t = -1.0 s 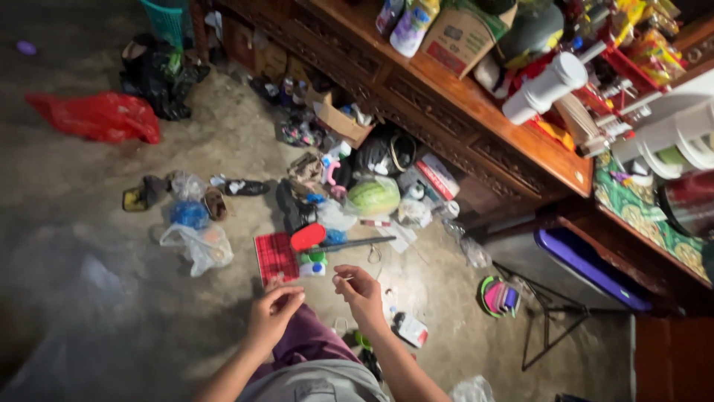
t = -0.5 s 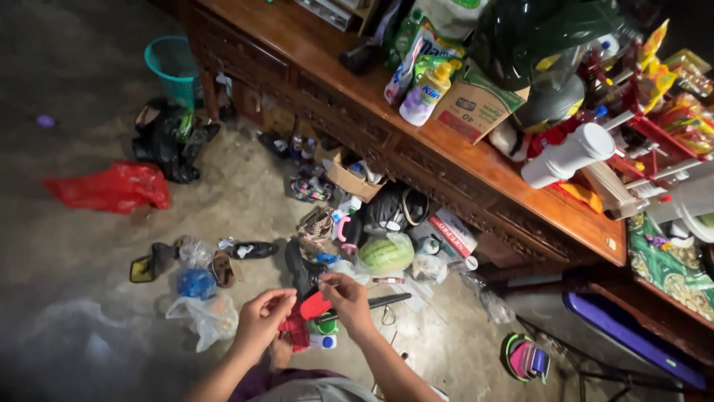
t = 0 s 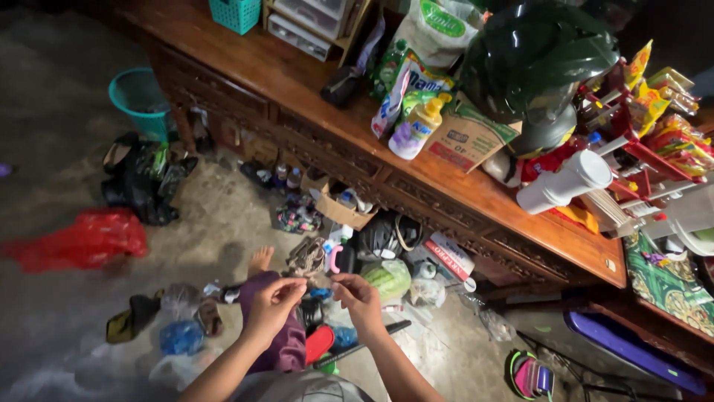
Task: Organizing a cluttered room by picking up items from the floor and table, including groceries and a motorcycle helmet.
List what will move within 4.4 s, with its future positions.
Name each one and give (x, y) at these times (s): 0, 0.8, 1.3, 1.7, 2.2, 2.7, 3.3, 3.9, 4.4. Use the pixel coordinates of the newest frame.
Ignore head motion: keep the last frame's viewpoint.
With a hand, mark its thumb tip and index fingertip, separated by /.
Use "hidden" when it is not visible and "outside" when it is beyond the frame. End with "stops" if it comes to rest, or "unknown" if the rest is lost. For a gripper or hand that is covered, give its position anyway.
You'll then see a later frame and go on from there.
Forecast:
metal spoon: (340, 85) (340, 85) (345, 93) (335, 95) (353, 148) (374, 266) outside outside outside
left hand: (303, 289)/(306, 283) (322, 112)/(320, 114) (327, 107)/(324, 113) (333, 108)/(329, 113) (341, 166)/(339, 164) (349, 275)/(350, 275) outside outside outside
right hand: (336, 284)/(332, 281) (335, 113)/(337, 117) (331, 116)/(331, 124) (321, 123)/(319, 128) (329, 167)/(329, 171) (339, 273)/(338, 274) outside outside outside

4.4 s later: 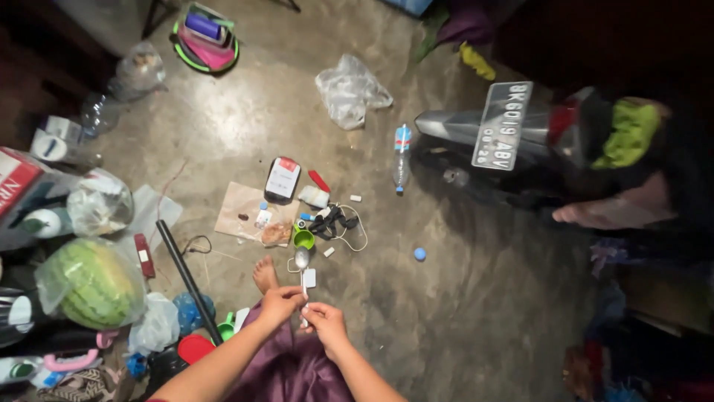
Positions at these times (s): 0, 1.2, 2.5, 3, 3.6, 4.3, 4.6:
metal spoon: (302, 277) (304, 261) hidden hidden hidden hidden hidden
left hand: (305, 297)/(305, 290) (305, 270)/(304, 270) (317, 349)/(319, 342) outside outside unknown
right hand: (302, 310)/(302, 306) (305, 274)/(305, 276) (327, 338)/(326, 337) outside outside outside outside

